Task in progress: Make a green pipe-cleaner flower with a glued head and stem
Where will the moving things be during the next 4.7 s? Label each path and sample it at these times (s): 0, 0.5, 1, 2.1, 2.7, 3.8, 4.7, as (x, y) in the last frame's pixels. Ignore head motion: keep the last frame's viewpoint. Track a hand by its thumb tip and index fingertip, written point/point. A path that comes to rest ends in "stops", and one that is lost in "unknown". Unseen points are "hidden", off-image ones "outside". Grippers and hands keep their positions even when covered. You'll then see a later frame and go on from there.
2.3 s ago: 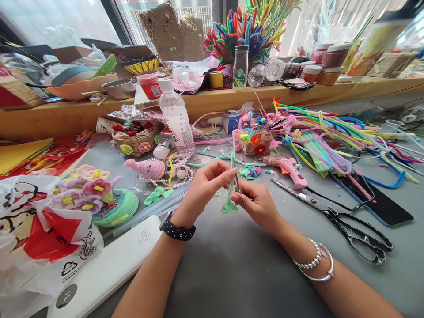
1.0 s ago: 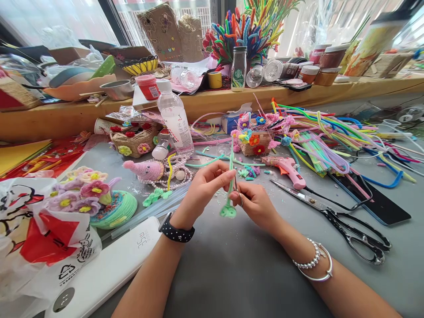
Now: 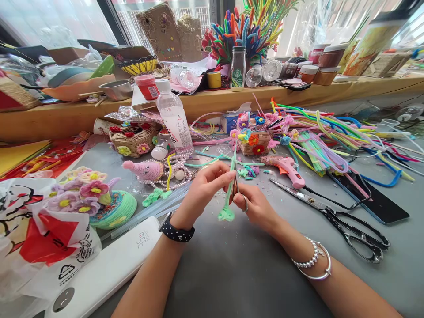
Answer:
green pipe-cleaner flower with stem: (229, 193) (231, 196) (229, 192) (230, 196) (228, 195) (229, 195) (224, 200)

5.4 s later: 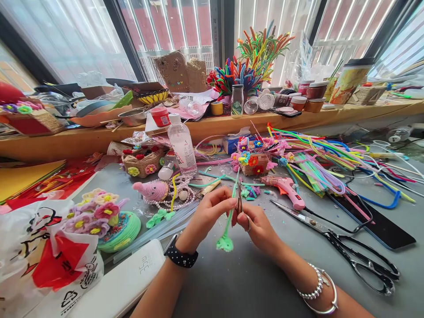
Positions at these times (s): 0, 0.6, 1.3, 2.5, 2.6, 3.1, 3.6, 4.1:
right hand: (239, 216)/(236, 228) (235, 211)/(238, 227) (234, 211)/(240, 227) (240, 206)/(238, 224) (239, 208)/(237, 226) (234, 210)/(239, 227) (232, 210)/(240, 227) (240, 209)/(236, 225)

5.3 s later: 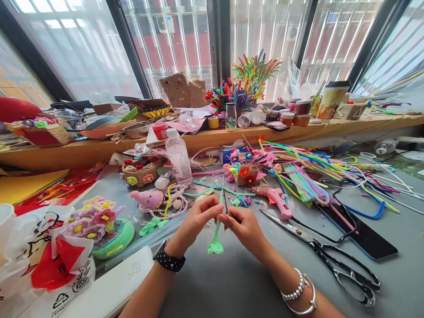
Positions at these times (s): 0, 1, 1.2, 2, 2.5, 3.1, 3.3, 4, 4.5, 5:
green pipe-cleaner flower with stem: (218, 226) (215, 224) (213, 224) (212, 234) stops
small metal scissors: (226, 207) (226, 208) (225, 208) (223, 212) stops
right hand: (219, 216)/(228, 232) (221, 218)/(226, 232) (225, 221)/(224, 232) (219, 224)/(219, 238) (215, 225)/(221, 237) (218, 229)/(221, 241) (216, 226)/(222, 239) stops

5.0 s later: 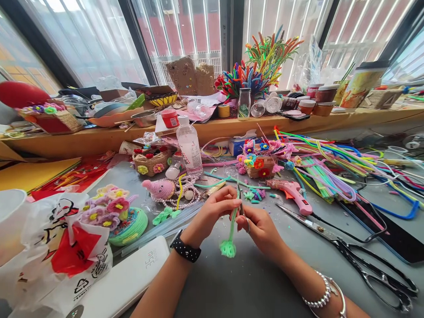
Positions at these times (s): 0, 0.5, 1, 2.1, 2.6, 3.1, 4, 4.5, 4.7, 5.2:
small metal scissors: (240, 205) (242, 205) (242, 205) (242, 204) (242, 205) (241, 205) (240, 203) (245, 206) (244, 205) (248, 196)
right hand: (238, 217)/(238, 229) (238, 217)/(236, 229) (239, 216)/(237, 230) (238, 214)/(238, 228) (243, 217)/(239, 232) (238, 218)/(243, 233) (236, 214)/(243, 230) (244, 217)/(239, 230) (239, 214)/(239, 227) (243, 208)/(245, 225)

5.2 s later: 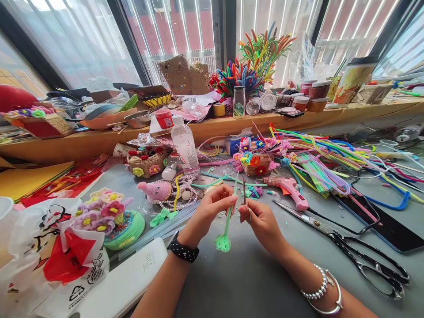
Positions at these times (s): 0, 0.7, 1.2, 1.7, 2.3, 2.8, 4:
green pipe-cleaner flower with stem: (227, 223) (233, 222) (229, 208) (224, 214) (227, 215) (224, 214) (228, 221)
small metal scissors: (244, 194) (266, 188) (240, 199) (236, 209) (237, 206) stops
left hand: (239, 198)/(231, 204) (245, 210)/(243, 215) (236, 196)/(231, 202) (237, 195)/(226, 205) (235, 195)/(225, 204) (233, 194)/(224, 203) (237, 198)/(228, 204)
right hand: (240, 207)/(243, 224) (252, 192)/(249, 197) (238, 209)/(234, 221) (234, 219)/(234, 231) (229, 216)/(242, 232) stops

